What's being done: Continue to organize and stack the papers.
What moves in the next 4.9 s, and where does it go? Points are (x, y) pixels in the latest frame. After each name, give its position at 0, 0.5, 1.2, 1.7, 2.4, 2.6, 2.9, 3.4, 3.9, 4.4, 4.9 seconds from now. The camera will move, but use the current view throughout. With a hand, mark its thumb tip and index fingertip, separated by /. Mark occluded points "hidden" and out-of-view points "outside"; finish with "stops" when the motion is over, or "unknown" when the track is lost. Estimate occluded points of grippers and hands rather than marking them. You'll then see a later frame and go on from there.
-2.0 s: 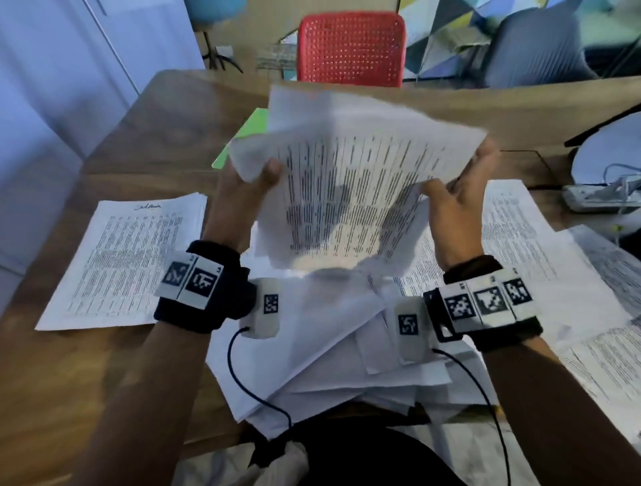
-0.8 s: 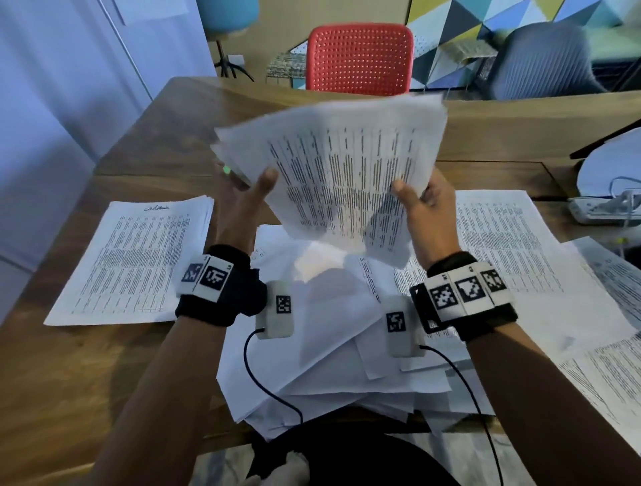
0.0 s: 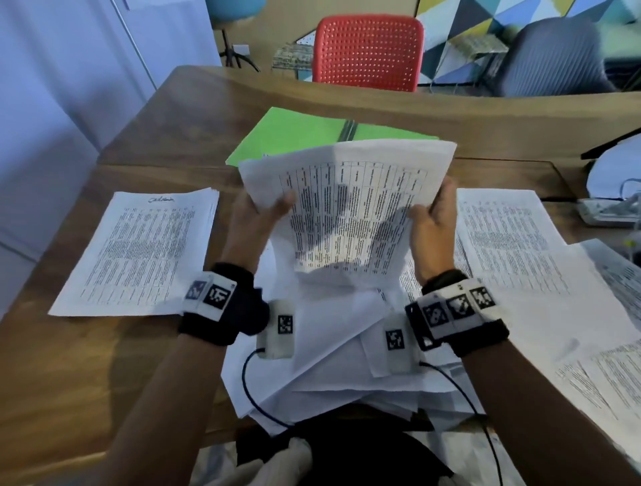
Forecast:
sheaf of printed papers: (348, 210) (269, 129) (140, 246) (141, 253) stops
sheaf of printed papers: (316, 326) (316, 326) (316, 326) (316, 326) (350, 286) (356, 262) (413, 279) (439, 176) (395, 270) (349, 274) (348, 261)
left hand: (304, 191)/(293, 176) (195, 145)/(201, 138) (82, 239)/(86, 230) (143, 224)/(135, 209) (263, 260)/(267, 260) (273, 246)/(277, 247) (263, 296)/(246, 257) (282, 266)/(274, 281) (263, 258)/(263, 265) (251, 179)/(257, 191) (337, 312)/(334, 318)
right hand: (408, 213)/(415, 186) (316, 207)/(321, 207) (186, 287)/(196, 270) (242, 261)/(255, 248) (339, 271)/(393, 299) (344, 278)/(349, 292) (417, 284)/(425, 288) (452, 213)/(455, 185) (384, 315)/(372, 289) (376, 314)/(356, 292) (376, 279)/(392, 284)

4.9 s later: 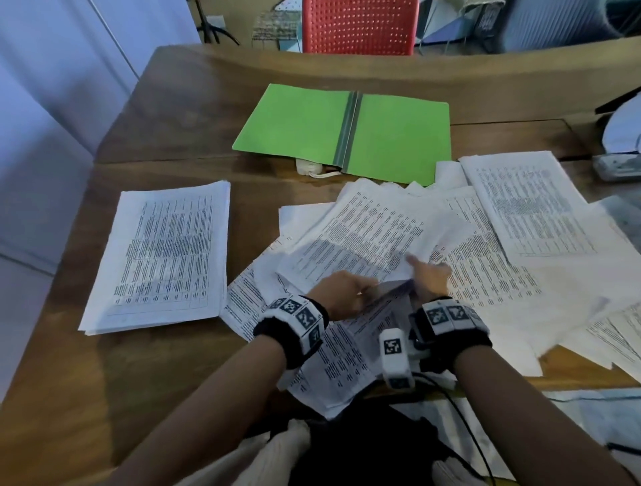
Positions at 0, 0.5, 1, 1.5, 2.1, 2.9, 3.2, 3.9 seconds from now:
sheaf of printed papers: (366, 240) (394, 130) (413, 181) (407, 265) (400, 276) (367, 278) (363, 288) (362, 253)
left hand: (373, 294)/(369, 300) (331, 144)/(327, 150) (349, 193)/(339, 198) (322, 257)/(276, 280) (319, 265)/(302, 266) (302, 264)/(297, 261) (277, 279)/(223, 319) (310, 223)/(303, 228)
right hand: (405, 257)/(419, 261) (438, 159)/(467, 153) (427, 210)/(435, 217) (440, 257)/(445, 265) (426, 267)/(435, 273) (403, 242)/(398, 257) (399, 224)/(388, 248) (396, 265)/(411, 259)

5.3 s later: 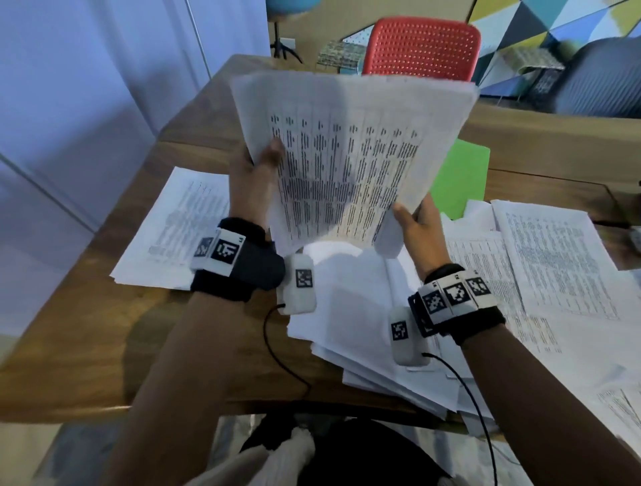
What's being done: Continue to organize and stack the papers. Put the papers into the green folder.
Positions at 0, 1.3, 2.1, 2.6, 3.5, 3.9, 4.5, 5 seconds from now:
sheaf of printed papers: (346, 165) (195, 227) stops
sheaf of printed papers: (486, 266) (486, 266) (432, 291) (436, 284) (405, 263) (443, 288) (436, 294) (422, 276)
left hand: (280, 142)/(289, 140) (171, 217)/(143, 207) (429, 254)/(403, 275) (391, 270)/(381, 269) (376, 263)/(366, 261) (360, 285)/(310, 261) (352, 134)/(332, 128) (462, 298)/(421, 310)
right hand: (395, 206)/(400, 186) (269, 248)/(287, 232) (467, 283)/(466, 287) (499, 289)/(533, 273) (452, 262)/(481, 252) (495, 268)/(496, 270) (489, 276)/(488, 273) (448, 275)/(450, 274)

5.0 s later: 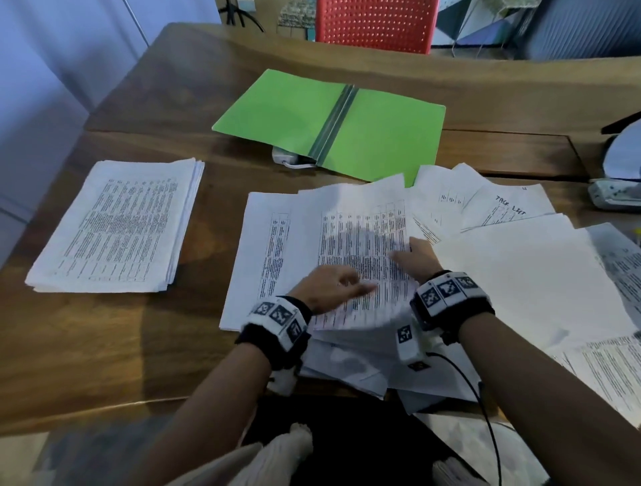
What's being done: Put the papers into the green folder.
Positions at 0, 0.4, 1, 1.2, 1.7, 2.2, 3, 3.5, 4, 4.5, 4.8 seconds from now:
sheaf of printed papers: (361, 256) (310, 280) (330, 225) (346, 291) (346, 220) (359, 205) (383, 183) (333, 232) (265, 264) (212, 116) (199, 163)
printed sheet with table: hidden hidden hidden hidden hidden (320, 325) (313, 301) (168, 180) hidden hidden hidden
left hand: (383, 280)/(356, 292) (278, 255)/(228, 263) (274, 223)/(264, 216) (293, 267)/(280, 263) (308, 223)/(302, 225) (288, 132)/(272, 137) (291, 281)/(243, 262) (134, 199)/(130, 196) (218, 257)/(218, 254) (164, 155)/(174, 150) (144, 125)/(154, 120)
right hand: (390, 251)/(393, 250) (340, 265)/(341, 243) (410, 269)/(421, 260) (397, 238)/(394, 245) (383, 218)/(388, 194) (417, 148)/(463, 116) (414, 209)/(413, 225) (367, 237)/(371, 243) (311, 236)/(327, 249) (271, 171)/(272, 179) (252, 165)/(266, 150)

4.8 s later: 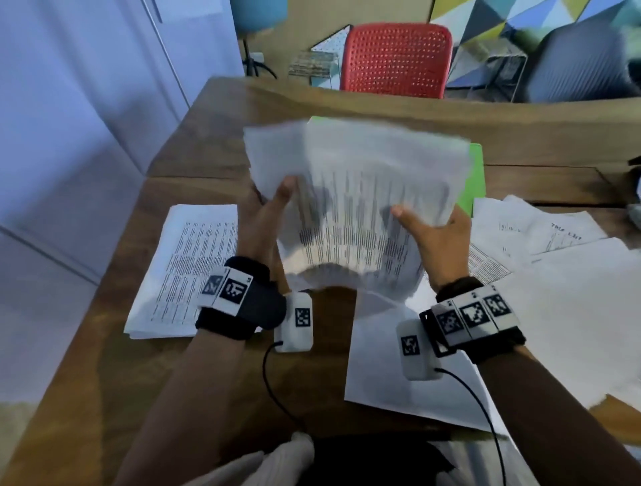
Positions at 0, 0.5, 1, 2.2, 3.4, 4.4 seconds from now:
sheaf of printed papers: (353, 208) (344, 205) (212, 251) (259, 269) stops
sheaf of printed papers: (465, 259) (465, 259) (465, 259) (454, 264) (434, 300) (448, 308)
left hand: (299, 177)/(286, 170) (293, 219)/(290, 222) (168, 231)/(162, 231) (316, 244)/(323, 241) (392, 275)/(373, 279) (414, 287)/(391, 291)
right hand: (393, 208)/(403, 195) (371, 230)/(378, 223) (263, 271)/(266, 275) (430, 329)/(448, 284) (522, 289)/(521, 281) (509, 277)/(538, 269)

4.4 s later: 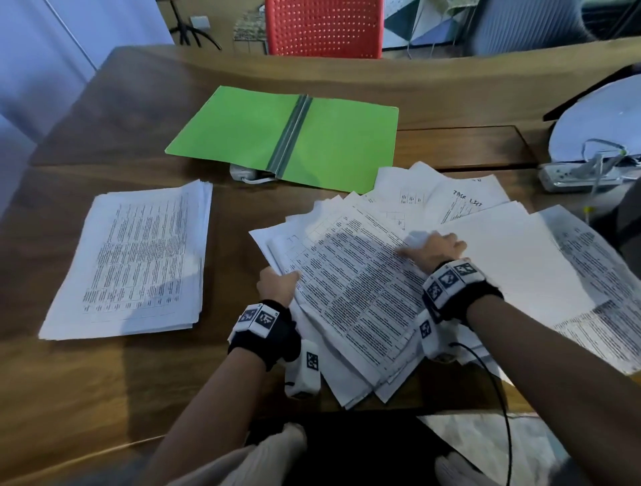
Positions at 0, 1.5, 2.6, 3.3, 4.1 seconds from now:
sheaf of printed papers: (351, 286) (334, 159) (328, 208) (309, 163) (304, 145)
left hand: (297, 269)/(280, 274) (289, 210)/(283, 203) (219, 129)/(215, 146) (217, 139)/(227, 146) (230, 163)/(224, 141)
right hand: (395, 251)/(430, 241) (396, 232)/(394, 220) (387, 193)/(387, 174) (379, 138)/(380, 120) (363, 172)/(373, 131)

